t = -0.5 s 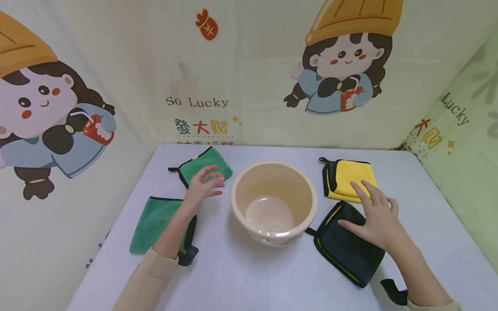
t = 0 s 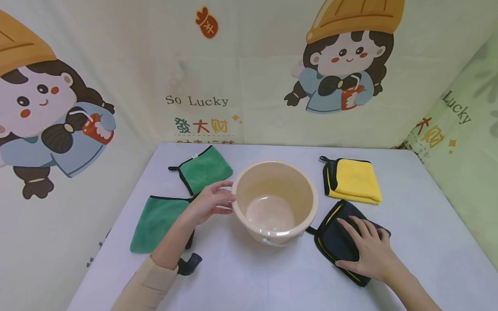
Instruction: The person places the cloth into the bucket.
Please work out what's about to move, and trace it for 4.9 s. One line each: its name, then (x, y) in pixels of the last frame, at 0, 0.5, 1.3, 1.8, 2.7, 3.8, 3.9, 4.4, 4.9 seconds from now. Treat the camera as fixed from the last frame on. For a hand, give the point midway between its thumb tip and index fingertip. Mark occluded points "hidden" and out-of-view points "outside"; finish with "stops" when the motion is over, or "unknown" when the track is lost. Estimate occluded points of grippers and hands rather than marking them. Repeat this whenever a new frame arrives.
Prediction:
dark gray cloth with yellow lining: (351, 243) (352, 242) (356, 234) (364, 219) (330, 164) (270, 196) stops
right hand: (339, 242) (341, 244) (346, 242) (354, 227) (321, 179) (264, 210) (263, 211) (259, 214) (262, 219)

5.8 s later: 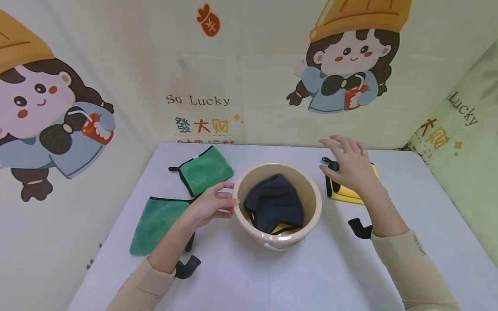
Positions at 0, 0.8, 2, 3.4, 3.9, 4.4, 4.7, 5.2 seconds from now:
yellow cloth with black trim: (352, 186) (353, 180) (350, 169) (293, 177) (280, 185) (274, 193) (273, 196) (274, 203)
right hand: (322, 157) (342, 185) (353, 172) (289, 195) (271, 210) (263, 214) (263, 220) (269, 229)

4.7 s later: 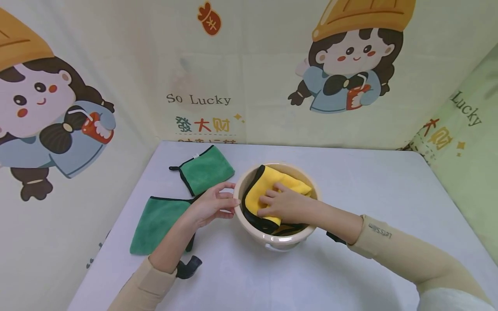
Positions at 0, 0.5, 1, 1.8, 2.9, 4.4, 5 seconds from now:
left hand: (238, 195) (238, 195) (238, 195) (238, 195) (232, 195) (181, 232) (183, 230)
right hand: (265, 221) (270, 229) (272, 222) (329, 175) (318, 191) stops

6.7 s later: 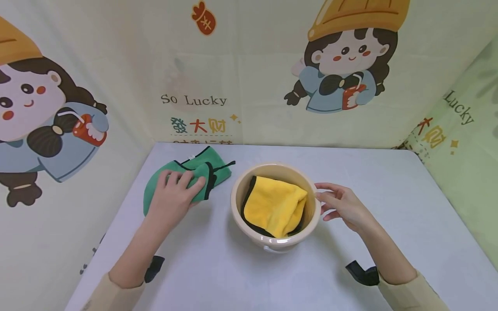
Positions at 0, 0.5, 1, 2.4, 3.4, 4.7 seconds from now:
green cloth with black trim: (178, 185) (229, 181) (262, 193) (271, 207) stops
left hand: (200, 190) (250, 189) (285, 203) (298, 231) (268, 174) (211, 172)

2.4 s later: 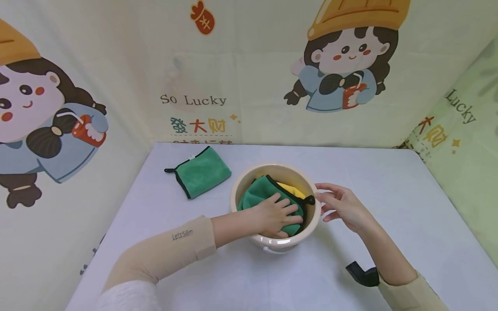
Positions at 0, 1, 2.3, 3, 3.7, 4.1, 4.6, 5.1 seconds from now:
green cloth with black trim: (203, 172) (203, 172) (203, 172) (203, 172) (202, 170) (202, 170) (205, 164) (220, 154)
left hand: (298, 231) (267, 174) (211, 172) (210, 175) (210, 171) (209, 171) (209, 164) (223, 152)

